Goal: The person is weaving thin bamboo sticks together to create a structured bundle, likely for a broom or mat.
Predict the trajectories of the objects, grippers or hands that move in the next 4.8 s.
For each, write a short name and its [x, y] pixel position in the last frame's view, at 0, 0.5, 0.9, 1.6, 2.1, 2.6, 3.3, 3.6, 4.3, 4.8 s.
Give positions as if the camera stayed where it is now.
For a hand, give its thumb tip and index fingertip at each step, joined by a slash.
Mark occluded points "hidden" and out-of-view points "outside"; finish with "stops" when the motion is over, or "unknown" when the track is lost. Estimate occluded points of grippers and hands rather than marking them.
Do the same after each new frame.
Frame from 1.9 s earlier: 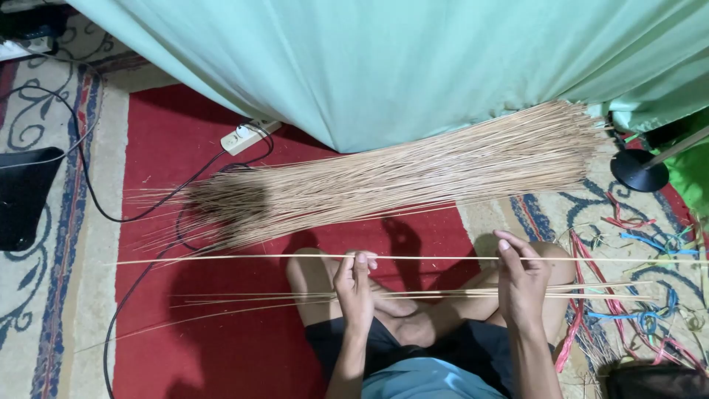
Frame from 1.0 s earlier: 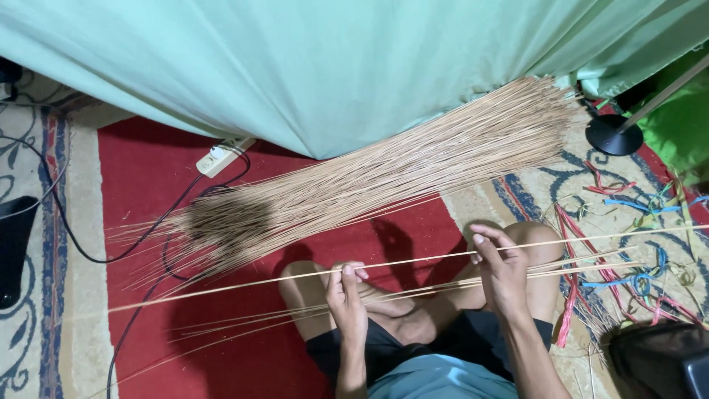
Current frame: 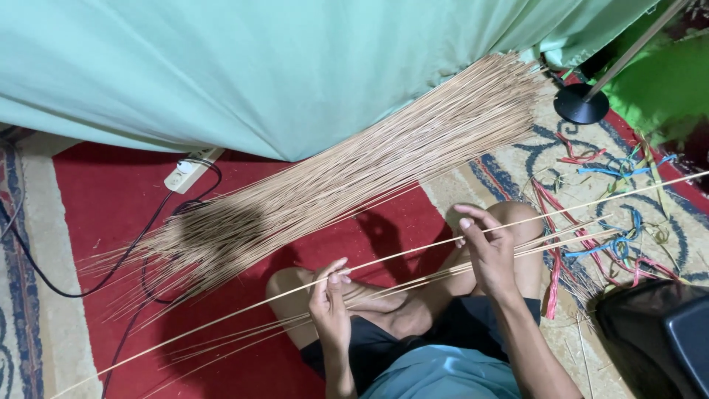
long thin bamboo stick: [393, 256] [384, 272] [385, 262] [364, 273] [369, 271] [364, 274] [377, 269] [370, 269] stops
left hand: [334, 275]/[342, 261] [339, 275]/[356, 277] [337, 271]/[351, 264] [362, 268]/[372, 266] [365, 267]/[376, 263] [374, 268]/[373, 251] [379, 270]/[376, 266] [351, 273]/[359, 264] [368, 267]/[379, 264] [353, 268]/[366, 264]
right hand: [462, 221]/[457, 208] [435, 239]/[432, 226] [436, 240]/[433, 225] [429, 244]/[427, 231] [424, 248]/[422, 236] [426, 252]/[424, 238] [431, 245]/[429, 232] [439, 241]/[437, 227] [397, 267]/[399, 276] [420, 267]/[417, 237]

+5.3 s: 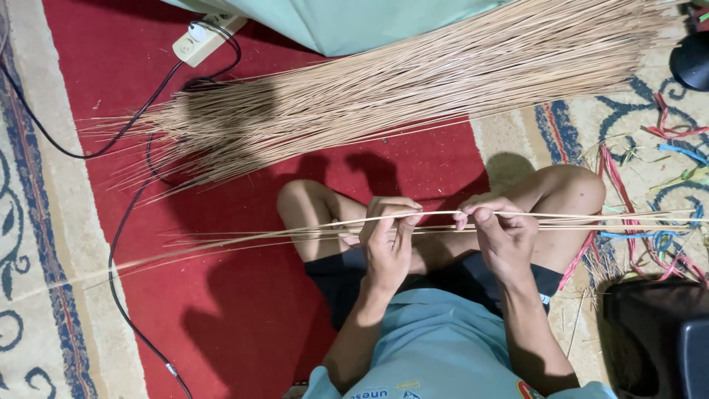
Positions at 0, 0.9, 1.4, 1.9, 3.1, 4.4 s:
long thin bamboo stick: [393, 216] [398, 218] [392, 209] [392, 214] [388, 219] [376, 218]
left hand: [417, 211]/[419, 212] [410, 215]/[424, 216] [397, 204]/[407, 214] [405, 208]/[419, 208] [431, 220]/[435, 202] [410, 212]/[427, 209]
right hand: [474, 211]/[465, 214] [472, 210]/[460, 197] [449, 213]/[446, 198] [468, 208]/[462, 193] [465, 211]/[462, 197] [484, 208]/[468, 213]

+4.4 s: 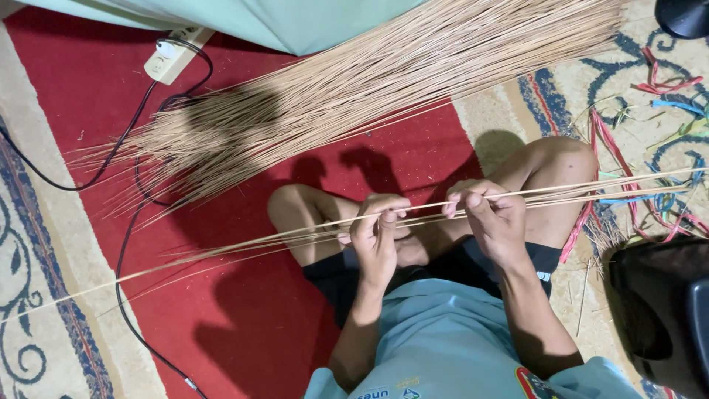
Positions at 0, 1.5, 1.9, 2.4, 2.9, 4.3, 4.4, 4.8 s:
long thin bamboo stick: [360, 217] [350, 216] [350, 246] [355, 239] [353, 221] [337, 222] stops
left hand: [390, 209]/[410, 203] [385, 206]/[405, 202] [418, 218]/[436, 215] [403, 213]/[423, 209] [384, 210]/[406, 207] [383, 206]/[404, 205] [381, 207]/[404, 206] [387, 206]/[408, 205]
right hand: [469, 194]/[454, 201] [452, 191]/[448, 201] [462, 182]/[444, 206] [436, 198]/[429, 210] [430, 203]/[420, 216] [421, 209]/[417, 219] [431, 213]/[425, 195] [440, 204]/[438, 186]

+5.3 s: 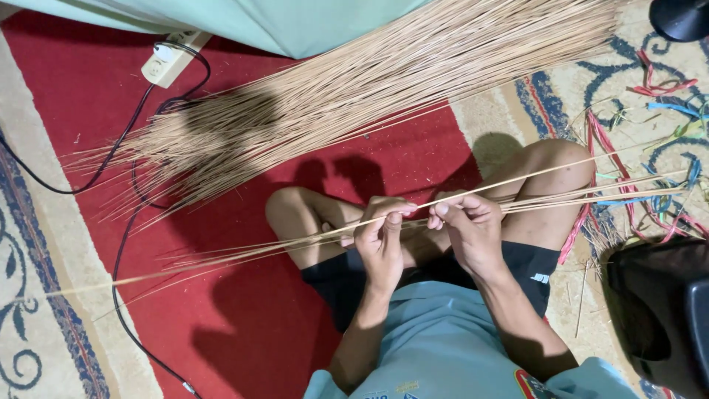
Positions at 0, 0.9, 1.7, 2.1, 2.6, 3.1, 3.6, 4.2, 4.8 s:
long thin bamboo stick: [332, 232] [315, 236] [301, 224] [281, 223] [267, 229] [245, 239] [225, 245] [207, 237] [187, 244]
left hand: [394, 208]/[413, 208] [387, 209]/[408, 210] [360, 212]/[383, 212] [381, 205]/[389, 204] [378, 206]/[385, 203] [388, 201]/[394, 199] [385, 205]/[402, 204] [394, 208]/[402, 201] [376, 208]/[382, 201]
right hand: [436, 205]/[433, 209] [431, 202]/[427, 205] [457, 200]/[453, 203] [438, 199]/[433, 187] [454, 188]/[455, 169] [457, 189]/[453, 173] [476, 181]/[468, 189] [463, 192]/[459, 194] [453, 199]/[443, 199]

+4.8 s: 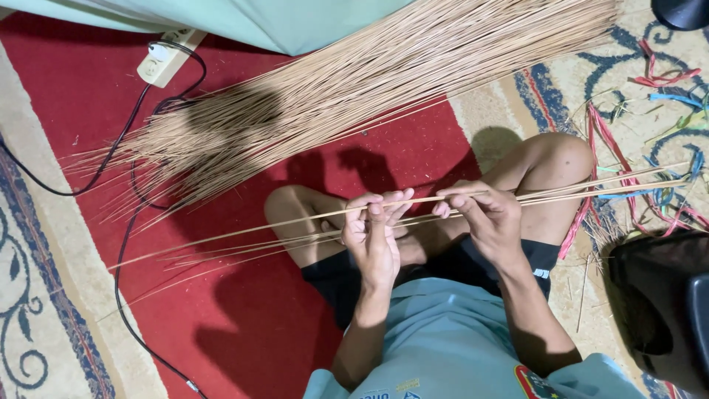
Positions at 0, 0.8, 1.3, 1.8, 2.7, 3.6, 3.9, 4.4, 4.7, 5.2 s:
long thin bamboo stick: [183, 245] [173, 238] [162, 243] [157, 262] [161, 218] [184, 286] [172, 262] [161, 266] [162, 248] [162, 235]
left hand: [373, 205]/[379, 199] [363, 210]/[373, 204] [363, 211]/[374, 206] [374, 211]/[387, 207] [355, 208]/[368, 206] [371, 211]/[383, 206] [361, 207]/[372, 201] [352, 207]/[363, 201] [358, 207]/[370, 202] [355, 210]/[367, 207]
right hand: [451, 195]/[441, 196] [439, 199]/[430, 206] [455, 201]/[450, 185] [451, 193]/[446, 204] [489, 185]/[456, 178] [454, 180]/[436, 197] [448, 183]/[434, 201] [442, 187]/[501, 120] [442, 194]/[426, 185] [417, 202]/[415, 202]

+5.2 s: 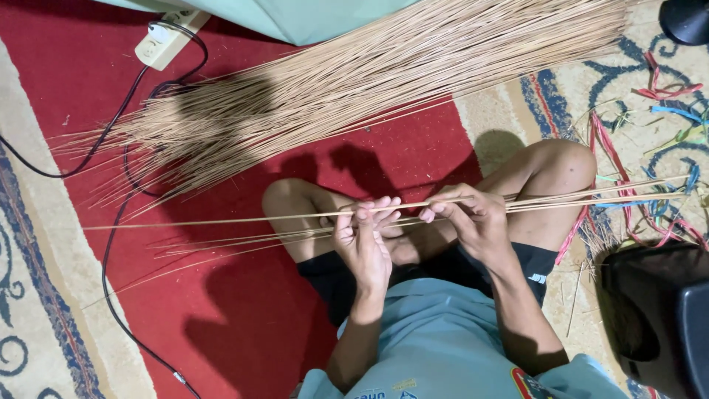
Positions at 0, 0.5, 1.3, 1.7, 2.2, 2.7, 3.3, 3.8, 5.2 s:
long thin bamboo stick: [161, 225] [161, 242] [178, 276] [167, 257] [195, 305] [171, 258] [170, 248] [159, 246] [145, 241]
left hand: [360, 208]/[371, 205] [358, 212]/[369, 209] [373, 216]/[386, 214] [368, 214]/[380, 211] [398, 223]/[412, 220] [356, 218]/[370, 212] [366, 214]/[380, 213] [352, 211]/[365, 207] [348, 206]/[359, 204]
right hand: [424, 203]/[421, 203] [440, 204]/[431, 194] [442, 196]/[436, 198] [437, 209]/[439, 182] [457, 186]/[450, 204] [443, 206]/[437, 190] [449, 200]/[449, 197] [454, 199]/[458, 182] [446, 191]/[447, 191]

